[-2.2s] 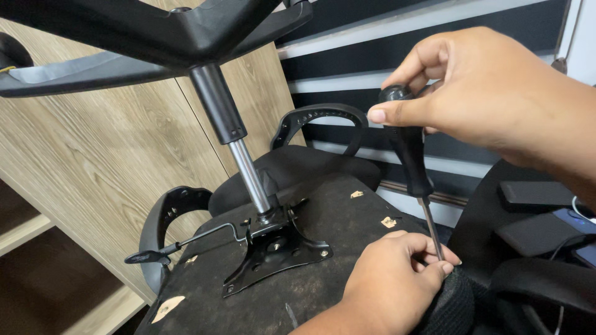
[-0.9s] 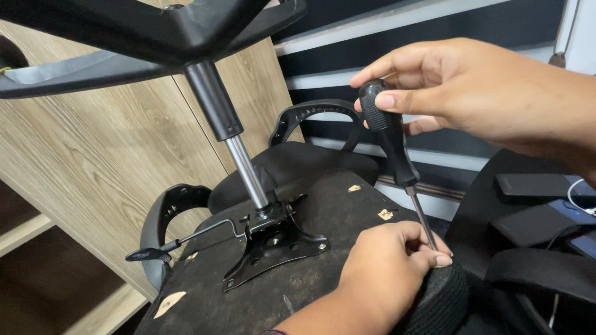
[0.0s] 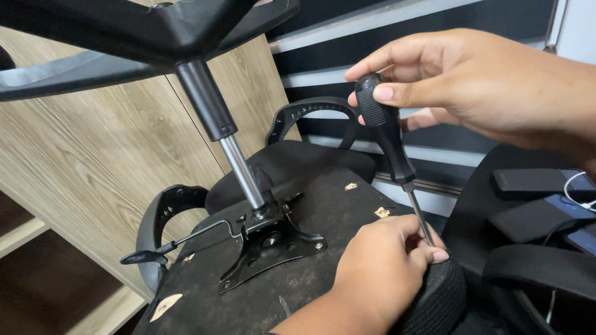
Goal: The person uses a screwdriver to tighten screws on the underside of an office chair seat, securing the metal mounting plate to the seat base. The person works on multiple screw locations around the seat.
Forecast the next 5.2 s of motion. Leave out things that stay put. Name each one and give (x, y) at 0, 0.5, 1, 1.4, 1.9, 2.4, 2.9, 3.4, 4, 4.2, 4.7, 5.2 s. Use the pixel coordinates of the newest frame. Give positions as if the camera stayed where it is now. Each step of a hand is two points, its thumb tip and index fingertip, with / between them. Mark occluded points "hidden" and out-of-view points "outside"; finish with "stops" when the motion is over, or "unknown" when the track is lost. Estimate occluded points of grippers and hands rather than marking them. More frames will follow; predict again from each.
black-handled flathead screwdriver: (399, 161) (397, 163) (393, 169) (397, 167) (388, 171) (414, 157) (401, 162) (394, 166) (394, 167) (396, 165) (393, 171) (391, 169)
left hand: (440, 252)/(436, 253) (443, 258)/(442, 248) (445, 258)/(435, 252) (444, 263)/(438, 256) (444, 261)/(437, 252) (451, 266)/(438, 260) (449, 263)/(438, 257) (451, 257)/(437, 251) (449, 263)/(438, 254) (449, 262)/(436, 253) (448, 262)/(440, 254) (445, 259)/(436, 245)
right hand: (376, 90)/(353, 84) (373, 90)/(348, 89) (371, 98)/(349, 94) (371, 102)/(358, 90) (350, 116)/(346, 98) (397, 77)/(379, 63) (380, 85)/(361, 72) (373, 94)/(348, 84) (365, 99)/(350, 87) (367, 98)/(354, 86) (357, 117)/(346, 98) (351, 115)/(345, 91)

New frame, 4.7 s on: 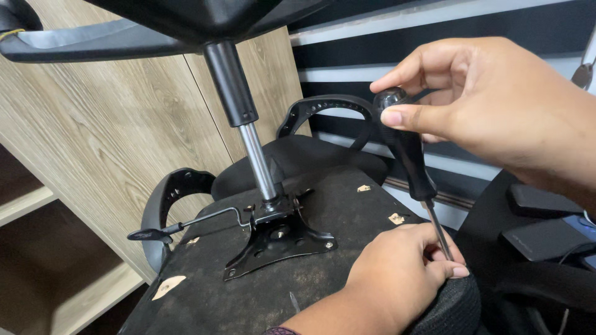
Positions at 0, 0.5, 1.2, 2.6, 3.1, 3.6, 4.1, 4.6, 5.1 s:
black-handled flathead screwdriver: (418, 176) (417, 174) (425, 138) (399, 165) (443, 166) (436, 167) (441, 168) (430, 161) (447, 141)
left hand: (463, 273)/(454, 265) (460, 270)/(451, 255) (398, 273)/(356, 198) (315, 317)/(315, 263) outside/(321, 260) (330, 250)/(277, 218) (342, 241)/(294, 212) (303, 275)/(288, 228) outside/(278, 280)
right hand: (387, 117)/(376, 98) (382, 114)/(377, 90) (421, 77)/(418, 80) (401, 134)/(409, 107) (435, 125)/(437, 135) (431, 129)/(437, 135) (431, 132)/(436, 138) (427, 141)/(436, 144) (434, 129)/(440, 137)

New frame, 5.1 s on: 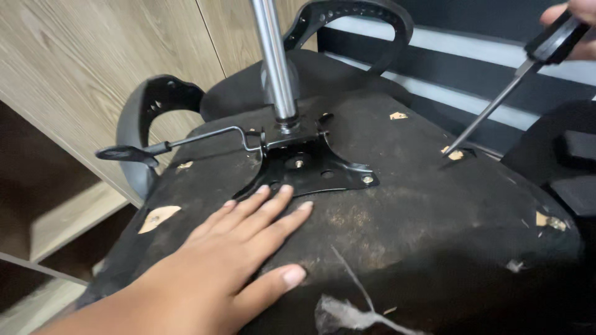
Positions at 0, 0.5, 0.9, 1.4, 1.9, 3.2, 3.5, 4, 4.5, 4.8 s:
black-handled flathead screwdriver: (543, 50) (593, 35) outside (545, 29) (497, 69) (451, 78) (449, 81) (450, 81) (454, 91) (450, 97)
left hand: (294, 279)/(303, 206) (440, 275)/(454, 218) (576, 293)/(582, 190) (449, 327)/(427, 217) (290, 271)/(268, 194) (174, 250)/(196, 203) (132, 245)/(148, 224) (125, 277)/(152, 226) (143, 229)/(164, 205) (148, 229)/(165, 207)
right hand: (538, 27)/(525, 49) (559, 10)/(539, 34) (560, 10)/(536, 34) (564, 1)/(527, 29) (526, 20)/outside (458, 60)/outside (448, 73)/outside (461, 66)/outside (468, 70)/outside (463, 78)/outside

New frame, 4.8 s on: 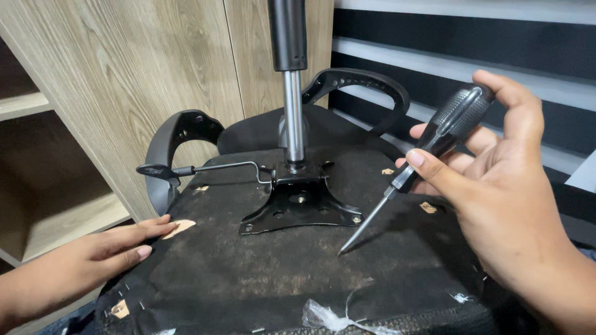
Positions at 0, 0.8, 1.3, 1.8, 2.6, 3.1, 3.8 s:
black-handled flathead screwdriver: (413, 167) (421, 188) (417, 210) (403, 212) (400, 206) (347, 183) (219, 164)
left hand: (147, 249)/(164, 231) (197, 262)/(189, 217) (256, 186)/(247, 136) (251, 164)/(244, 168) (250, 170)/(237, 171) (198, 274)/(194, 232) (194, 241)/(195, 228)
right hand: (421, 157)/(480, 81) (434, 170)/(499, 122) (424, 185)/(444, 182) (413, 190)/(456, 170) (411, 179)/(439, 161) (360, 152)/(387, 126) (212, 142)/(241, 97)

